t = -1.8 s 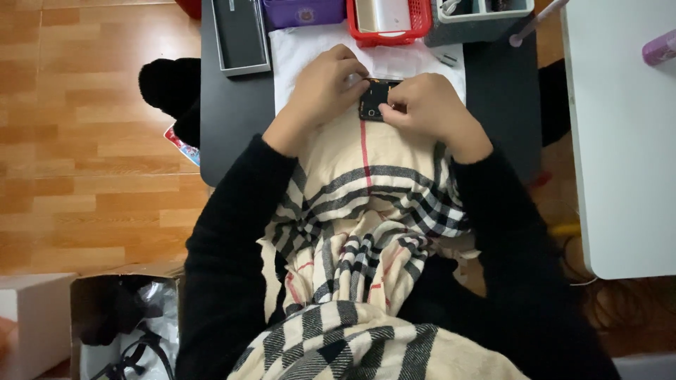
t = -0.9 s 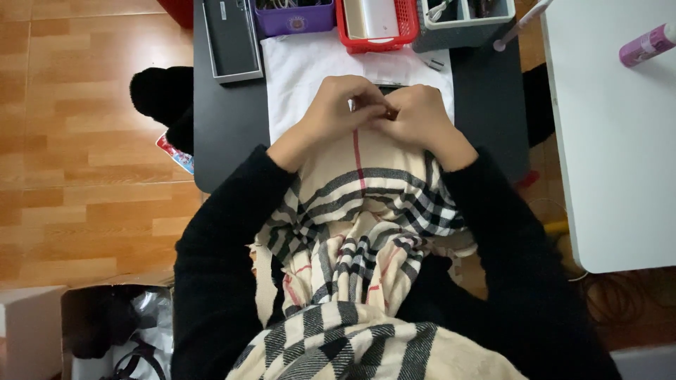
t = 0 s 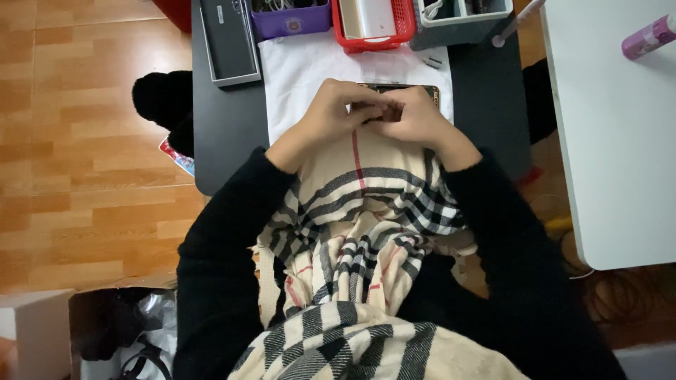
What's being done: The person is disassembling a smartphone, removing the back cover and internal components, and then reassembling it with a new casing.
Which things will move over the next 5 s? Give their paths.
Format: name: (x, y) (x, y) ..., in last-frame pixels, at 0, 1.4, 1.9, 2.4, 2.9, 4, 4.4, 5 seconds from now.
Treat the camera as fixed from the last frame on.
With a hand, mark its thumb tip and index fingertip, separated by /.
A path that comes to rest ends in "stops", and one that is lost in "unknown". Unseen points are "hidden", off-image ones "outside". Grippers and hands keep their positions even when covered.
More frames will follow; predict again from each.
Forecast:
left hand: (379, 109)/(391, 97) (384, 113)/(395, 97) (383, 113)/(389, 85) (381, 110)/(399, 94) (344, 96)/(359, 94) (347, 96)/(355, 92) (351, 98)/(357, 92) (375, 105)/(369, 96)
right hand: (363, 124)/(378, 122) (372, 117)/(377, 119) (373, 116)/(383, 117) (364, 117)/(374, 115) (382, 93)/(373, 103) (373, 100)/(372, 107) (367, 99)/(381, 109) (371, 97)/(383, 111)

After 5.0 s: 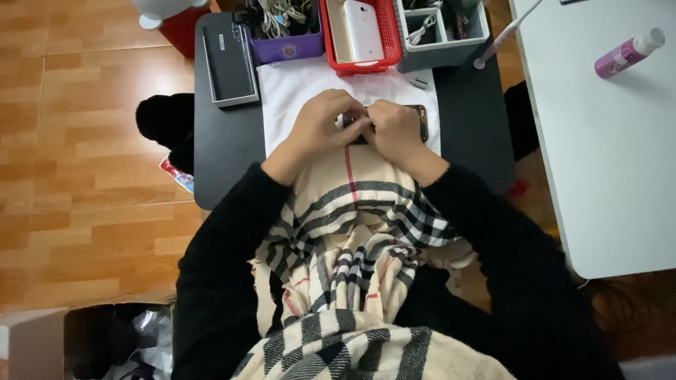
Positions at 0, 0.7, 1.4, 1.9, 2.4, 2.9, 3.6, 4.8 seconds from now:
left hand: (367, 121)/(362, 113) (370, 119)/(380, 120) (369, 119)/(373, 119) (376, 131)/(373, 122) (365, 118)/(373, 116) (309, 87)/(310, 89) (340, 96)/(349, 84) (244, 49)/(251, 38)
right hand: (363, 115)/(375, 127) (365, 123)/(374, 115) (365, 118)/(366, 116) (363, 119)/(372, 116) (358, 116)/(375, 109) (371, 109)/(371, 113) (397, 88)/(383, 80) (390, 101)/(376, 96)

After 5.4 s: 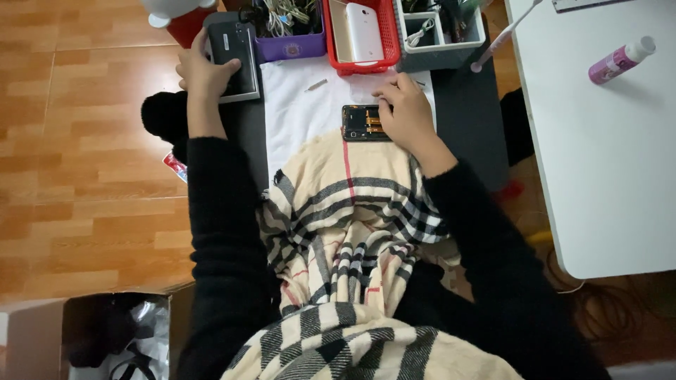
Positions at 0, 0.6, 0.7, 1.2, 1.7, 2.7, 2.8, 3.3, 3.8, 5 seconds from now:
dark iridescent phone back cover: (232, 58) (230, 55) (225, 51) (186, 35) (180, 48) (358, 97) (366, 99) (379, 115) (379, 119) (378, 122)
pink and white toothbrush: (504, 35) (504, 35) (504, 35) (504, 35) (504, 35) (504, 35) (504, 35) (504, 35) (504, 35) (553, 60)
left hand: (237, 61)/(205, 28) (224, 43)/(207, 29) (212, 32)/(202, 27) (164, 25)/(159, 19) (128, 29)/(173, 3) (353, 109)/(342, 61) (355, 113)/(344, 64) (359, 136)/(351, 94) (360, 142)/(350, 103) (361, 144)/(344, 114)
right hand: (381, 99)/(374, 93) (378, 101)/(375, 95) (378, 101)/(375, 94) (377, 102)/(375, 94) (380, 100)/(373, 84) (370, 130)/(373, 90) (378, 128)/(379, 87) (387, 139)/(389, 104) (389, 140)/(389, 109) (527, 68)/(526, 59)

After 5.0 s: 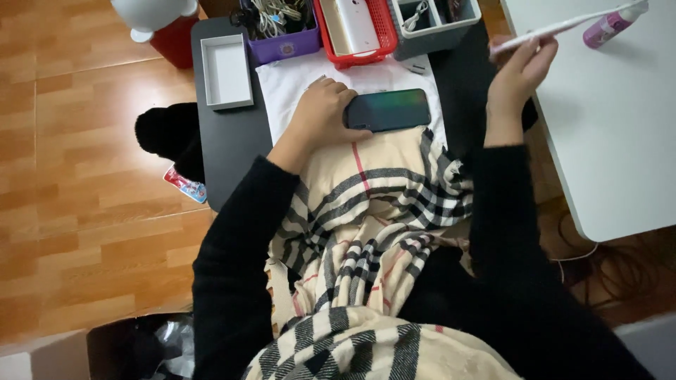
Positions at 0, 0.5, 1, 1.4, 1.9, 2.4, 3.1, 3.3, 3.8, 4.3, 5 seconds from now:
dark iridescent phone back cover: (387, 111) (352, 32) (350, 36) (351, 40) (352, 43) stops
pink and white toothbrush: (560, 28) (457, 129) (450, 121) (463, 121) (461, 126) (428, 109) (397, 123) (395, 116) (402, 106) (405, 122) (401, 112)
left hand: (370, 135)/(350, 107) (335, 73)/(321, 56) (334, 72)/(320, 57) (336, 76)/(321, 57) (337, 75)/(324, 56) (337, 77)/(327, 54) (341, 81)/(327, 59) (342, 82)/(327, 60) (342, 80)/(329, 58) (336, 78)/(323, 56) (339, 78)/(324, 55)
right hand: (531, 40)/(529, 31) (464, 145)/(466, 129) (466, 133)/(457, 127) (481, 130)/(473, 124) (483, 127)/(479, 123) (446, 110)/(437, 106) (415, 120)/(407, 116) (415, 113)/(406, 109) (423, 104)/(415, 99) (426, 117)/(416, 113) (422, 113)/(412, 108)

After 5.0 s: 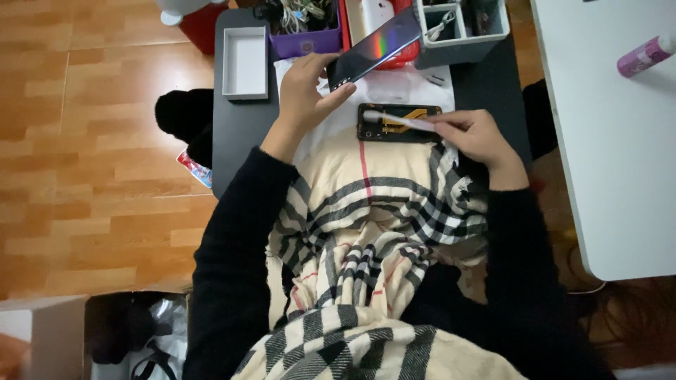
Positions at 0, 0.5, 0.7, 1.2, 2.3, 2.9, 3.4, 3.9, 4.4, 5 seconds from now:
dark iridescent phone back cover: (374, 51) (374, 52) (373, 55) (384, 74) (382, 78) (382, 83) stops
pink and white toothbrush: (414, 123) (413, 121) (414, 125) (414, 132) (424, 130) (428, 132) (426, 130) (430, 127) (430, 135) (435, 144)
left hand: (353, 85)/(341, 60) (354, 87)/(342, 61) (354, 87)/(343, 60) (362, 102)/(348, 71) (361, 104)/(345, 72) (360, 108)/(344, 78) stops
right hand: (436, 127)/(426, 120) (436, 124)/(426, 117) (437, 127)/(427, 121) (436, 131)/(425, 128) (444, 134)/(442, 130) (447, 134)/(445, 132) (444, 134)/(440, 131) (453, 132)/(447, 129) (445, 130)/(450, 143) (449, 140)/(458, 144)

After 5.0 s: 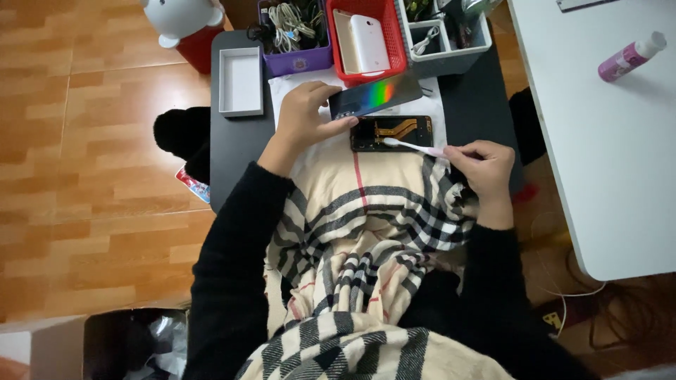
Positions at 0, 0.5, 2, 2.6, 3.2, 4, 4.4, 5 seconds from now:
dark iridescent phone back cover: (375, 96) (376, 97) (374, 95) (374, 97) (374, 94) (371, 91) (369, 88) (387, 120)
pink and white toothbrush: (430, 151) (450, 142) (441, 152) (449, 145) (403, 139) (468, 138) (465, 157) (464, 166)
left hand: (356, 120)/(339, 91) (357, 119)/(341, 90) (356, 118)/(338, 92) (354, 117)/(338, 92) (354, 115)/(338, 89) (353, 115)/(335, 86) (353, 114)/(334, 85) (369, 139)/(355, 104)
right hand: (443, 147)/(452, 150) (464, 141)/(467, 148) (452, 150)/(457, 151) (459, 142)/(465, 149) (414, 137)/(420, 146) (483, 135)/(481, 150) (481, 147)/(486, 167) (478, 153)/(486, 173)

